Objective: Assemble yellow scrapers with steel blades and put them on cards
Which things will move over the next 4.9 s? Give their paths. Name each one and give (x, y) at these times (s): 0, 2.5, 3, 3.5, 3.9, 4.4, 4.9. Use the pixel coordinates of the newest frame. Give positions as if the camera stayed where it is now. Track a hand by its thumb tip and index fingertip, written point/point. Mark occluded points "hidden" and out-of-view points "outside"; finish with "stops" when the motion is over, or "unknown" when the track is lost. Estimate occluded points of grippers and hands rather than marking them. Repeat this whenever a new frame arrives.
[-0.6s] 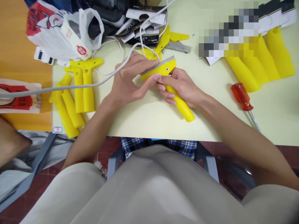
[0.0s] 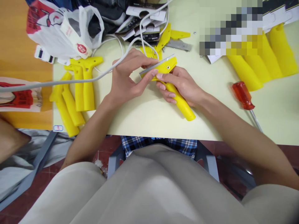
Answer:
yellow scraper with steel blade: (168, 82) (174, 64) (158, 53) (152, 52) (154, 56) (156, 59) (156, 59)
right hand: (153, 76)/(162, 81) (189, 50)/(164, 51) (174, 57)/(167, 43) (172, 70)/(175, 62) (174, 68)/(175, 65) (169, 66)/(175, 64) (175, 56)/(175, 60)

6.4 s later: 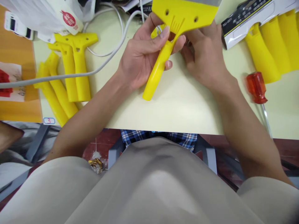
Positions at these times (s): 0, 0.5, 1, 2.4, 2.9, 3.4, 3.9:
yellow scraper with steel blade: (170, 41) (170, 41) (170, 41) (175, 55) (176, 58) (175, 58) (176, 63)
left hand: (167, 35)/(167, 23) (165, 35)/(167, 22) (164, 36)/(166, 22) (176, 46)/(174, 40) (178, 50)/(174, 46) (177, 40)/(171, 47) (182, 45)/(175, 51)
right hand: (183, 45)/(176, 45) (179, 44)/(175, 44) (177, 45)/(174, 45) (203, 14)/(197, 18) (182, 43)/(182, 42) (188, 39)/(184, 41) (183, 43)/(181, 37)

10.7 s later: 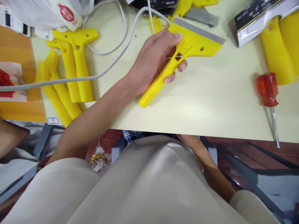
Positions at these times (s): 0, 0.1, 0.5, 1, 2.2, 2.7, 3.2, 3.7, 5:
yellow scraper with steel blade: (177, 59) (177, 58) (177, 53) (174, 50) (176, 48) (175, 50) (172, 41) outside (173, 50)
left hand: (184, 30)/(183, 43) (185, 27)/(182, 42) (189, 16)/(175, 36) (185, 12)/(177, 24) (184, 18)/(179, 35) (182, 19)/(181, 33) outside/(177, 23) outside (180, 24)/(174, 33)

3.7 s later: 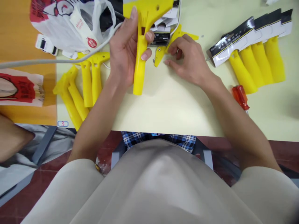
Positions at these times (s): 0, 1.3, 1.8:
yellow scraper with steel blade: (143, 34) (168, 69) (169, 71)
left hand: (135, 6)/(142, 19) (172, 53)/(169, 59) (176, 56)/(169, 57)
right hand: (167, 66)/(169, 55) (182, 61)/(183, 63) (181, 62)/(188, 61)

